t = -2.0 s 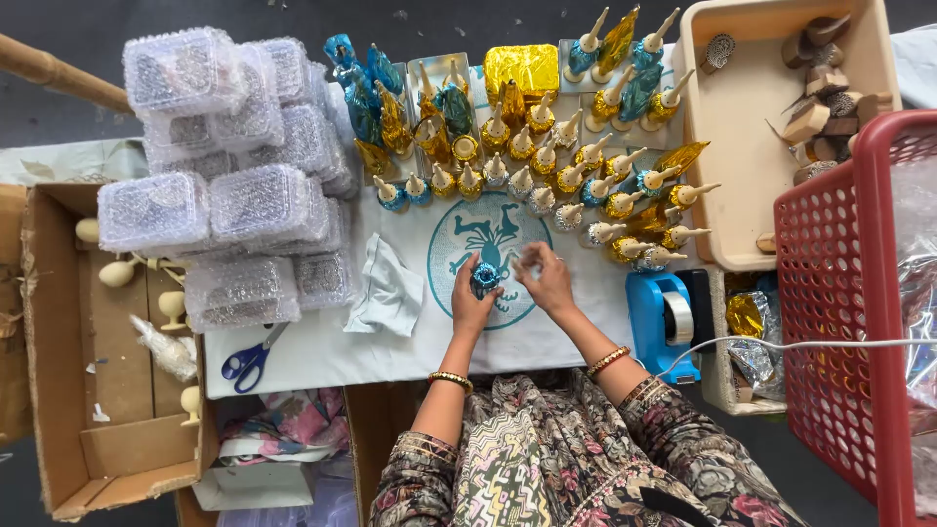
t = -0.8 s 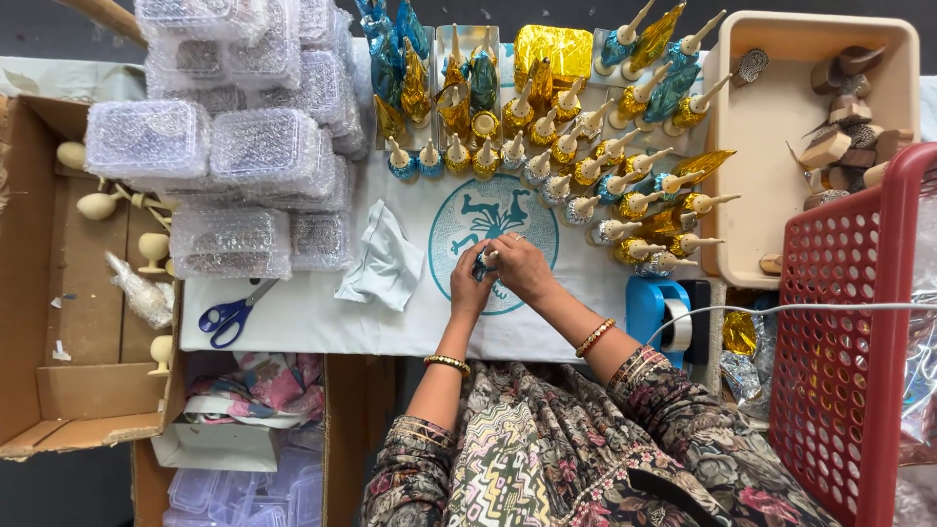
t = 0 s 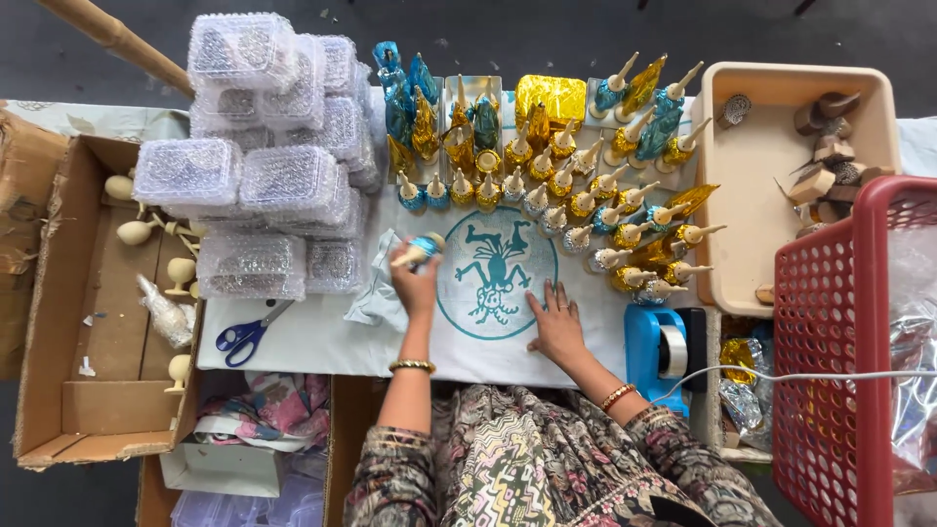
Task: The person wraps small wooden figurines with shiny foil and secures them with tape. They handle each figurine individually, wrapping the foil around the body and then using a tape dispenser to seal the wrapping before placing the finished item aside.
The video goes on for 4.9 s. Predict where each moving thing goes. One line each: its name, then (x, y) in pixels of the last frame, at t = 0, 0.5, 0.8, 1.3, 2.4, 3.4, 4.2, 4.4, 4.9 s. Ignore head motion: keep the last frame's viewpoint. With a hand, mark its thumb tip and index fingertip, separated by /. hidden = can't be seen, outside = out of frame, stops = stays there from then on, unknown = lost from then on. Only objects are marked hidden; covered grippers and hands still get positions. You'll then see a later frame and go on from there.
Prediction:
blue foil-wrapped wooden figurine: (420, 250) (389, 201) stops
pale wiping cloth: (379, 290) (379, 290) (379, 290) (405, 265) (382, 320) (364, 330) stops
left hand: (439, 257)/(413, 241) (401, 209)/(379, 188) (404, 220)/(371, 191) (424, 263)/(394, 231) (367, 338)/(378, 309) (482, 305)/(485, 286) (603, 337)/(607, 331) (716, 391)/(722, 384) (780, 425)/(791, 421)
right hand: (531, 351)/(528, 292) (535, 350)/(530, 291) (536, 352)/(532, 291) (537, 352)/(532, 293) (541, 344)/(536, 305) (622, 450)/(616, 442) (779, 419)/(777, 414) (777, 418)/(768, 412) (769, 424)/(760, 419)

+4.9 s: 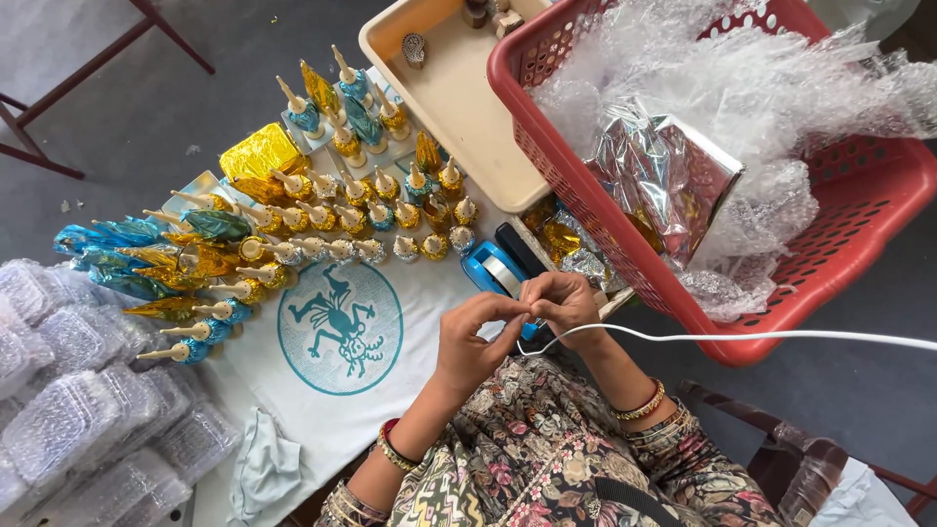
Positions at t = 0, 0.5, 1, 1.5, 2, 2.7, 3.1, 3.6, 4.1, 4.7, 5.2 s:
left hand: (523, 315)/(525, 306) (512, 324)/(509, 317) (430, 324)/(425, 327) (398, 345)/(391, 351) (414, 345)/(401, 327) (399, 358)/(390, 341) (339, 380)/(339, 383) outside outside outside outside
right hand: (536, 309)/(535, 305) (518, 318)/(519, 311) (532, 255)/(525, 238) (534, 240)/(553, 222) (539, 245)/(541, 235) (568, 256)/(571, 244) (514, 358)/(505, 348) (350, 357)/(333, 334) (370, 381)/(341, 330) (378, 389)/(350, 333) (373, 392)/(345, 331)

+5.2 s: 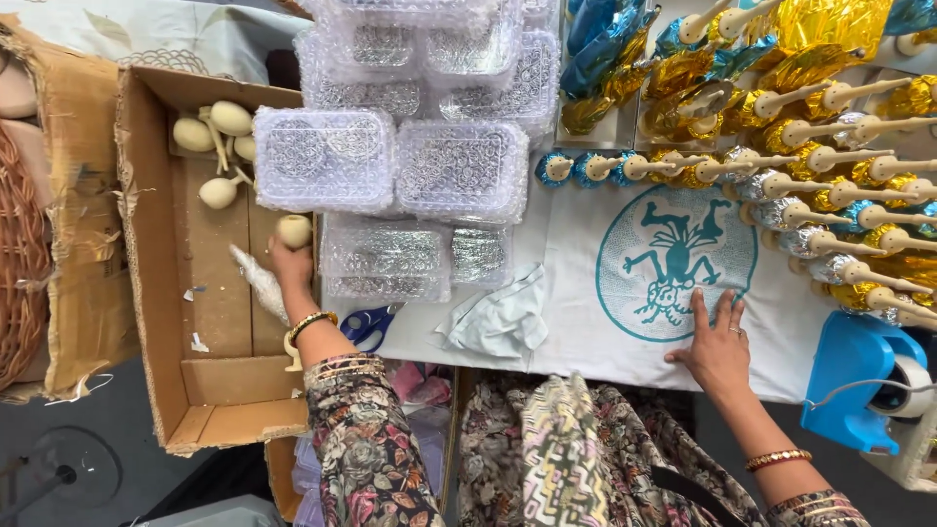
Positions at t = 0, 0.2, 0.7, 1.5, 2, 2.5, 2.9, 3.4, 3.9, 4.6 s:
pale wiping cloth: (498, 318) (498, 318) (498, 318) (498, 318) (498, 318) (498, 318) (525, 289) (737, 315) (733, 324) (736, 375)
bare wooden goblet-shaped figurine: (294, 231) (295, 242) (194, 292) (684, 333) (634, 291) (741, 313) (730, 317) (718, 354) (736, 357) (765, 362)
thin wooden stopper stick: hidden hidden (230, 287) (854, 473) (857, 399) (895, 422) (895, 422) (895, 422) (895, 422) hidden
left hand: (305, 235)/(286, 223) (300, 259)/(288, 246) (213, 268)/(206, 273) (685, 345)/(696, 333) (641, 317)/(625, 290) (635, 336)/(636, 314) (531, 323)/(535, 311) (730, 310)/(734, 315) (772, 345)/(757, 326) (755, 324)/(767, 307)
right hand: (666, 361)/(698, 291) (665, 363)/(697, 292) (668, 356)/(700, 284) (722, 367)/(710, 341) (717, 350)/(722, 316) (733, 337)/(744, 304) (735, 344)/(732, 304) (722, 378)/(730, 343) (731, 358)/(739, 328) (747, 357)/(758, 327)

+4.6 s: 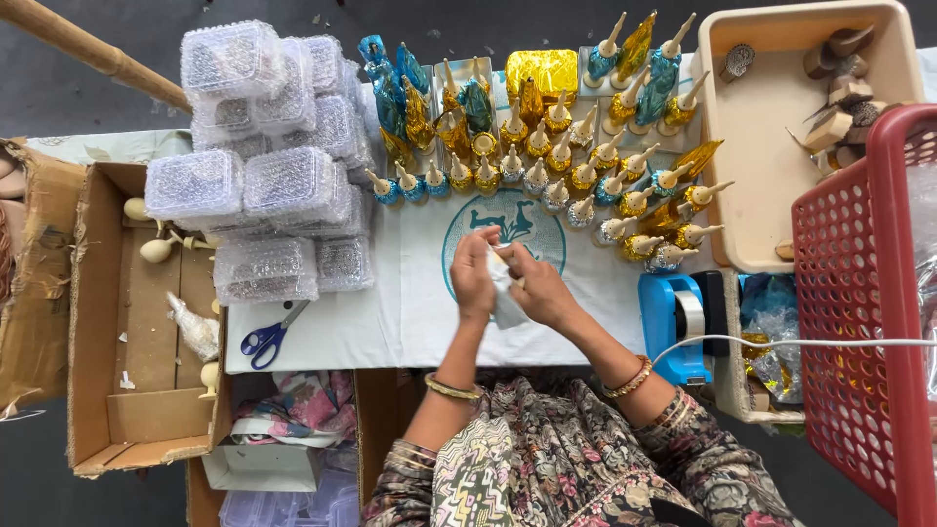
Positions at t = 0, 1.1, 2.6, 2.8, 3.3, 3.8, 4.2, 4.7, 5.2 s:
pale wiping cloth: (502, 293) (489, 294) (445, 309) (434, 294) (470, 278) (482, 277) (482, 295) (484, 273) (486, 277)
bare wooden goblet-shaped figurine: (498, 266) (504, 288) (478, 221) stops
thin wooden stopper stick: hidden hidden hidden (520, 233) (503, 271) (491, 278) (492, 277) (492, 275) (480, 258)
left hand: (479, 238)/(497, 231) (491, 264)/(505, 259) (423, 300)/(419, 289) (428, 301)/(423, 278) (480, 291)/(473, 272) (481, 278)/(483, 265) (483, 279)/(485, 275) (487, 270)/(488, 265) (491, 268)/(491, 253)
right hand: (506, 278)/(506, 253) (512, 309)/(517, 290) (491, 234)/(487, 219) (516, 238)/(516, 220) (501, 275)/(499, 267) (500, 276)/(496, 273) (497, 296)/(493, 295) (504, 289)/(504, 288) (501, 271)/(495, 268)

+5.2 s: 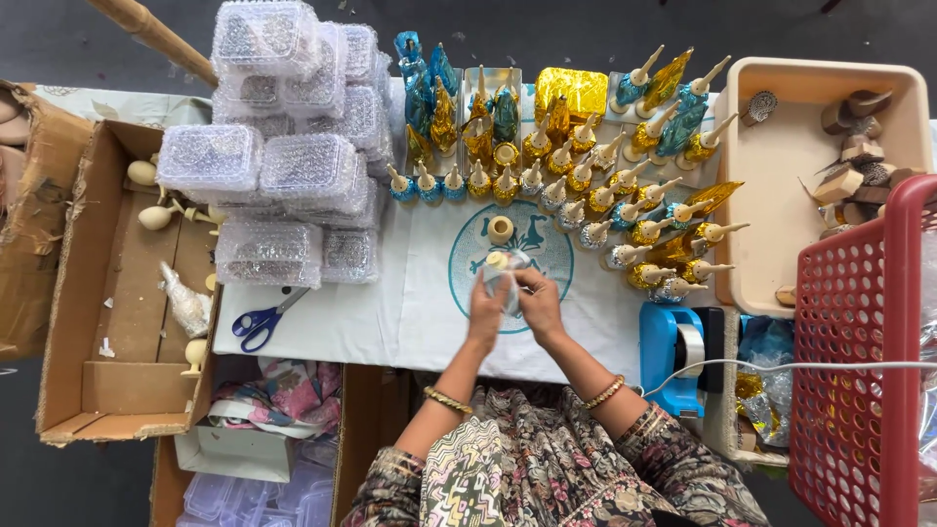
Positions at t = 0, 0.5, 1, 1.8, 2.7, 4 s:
pale wiping cloth: (499, 283) (481, 270) (474, 290) (465, 317) (447, 281) (434, 280)
bare wooden goblet-shaped figurine: (499, 228) (499, 228) (499, 228) (499, 228) (469, 290) (475, 285)
thin wooden stopper stick: (498, 262) (510, 270) (513, 277) (526, 269) (539, 271) (539, 271)
left hand: (505, 274)/(506, 259) (495, 281)/(498, 269) (496, 289)/(499, 276) (476, 308)/(481, 304) (438, 267)/(453, 270) (445, 271)/(453, 279)
right hand: (513, 279)/(507, 274) (518, 270)/(511, 262) (515, 282)/(508, 269) (534, 262)/(533, 248) (470, 309)/(474, 296) (479, 294)/(481, 294)

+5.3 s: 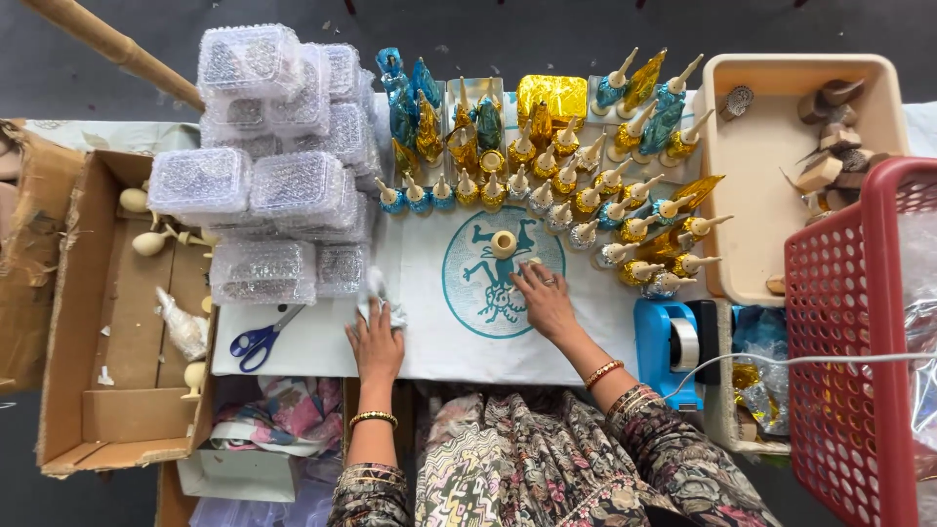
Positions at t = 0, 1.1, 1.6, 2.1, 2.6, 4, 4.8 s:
pale wiping cloth: (378, 297) (391, 317) stops
silver foil sheet: hidden hidden hidden hidden hidden (524, 334) (508, 316)
left hand: (397, 332)/(385, 303) (446, 324)/(433, 326) (535, 316)/(526, 316) (561, 354)/(550, 353) (690, 365)/(690, 361) (489, 313)/(476, 309) (461, 297)/(476, 264)
right hand: (532, 296)/(514, 277) (566, 393)/(569, 388) (722, 406)/(723, 393) (718, 349)/(750, 334) (789, 384)/(797, 387) (541, 378)/(538, 334) (504, 273)/(497, 257)

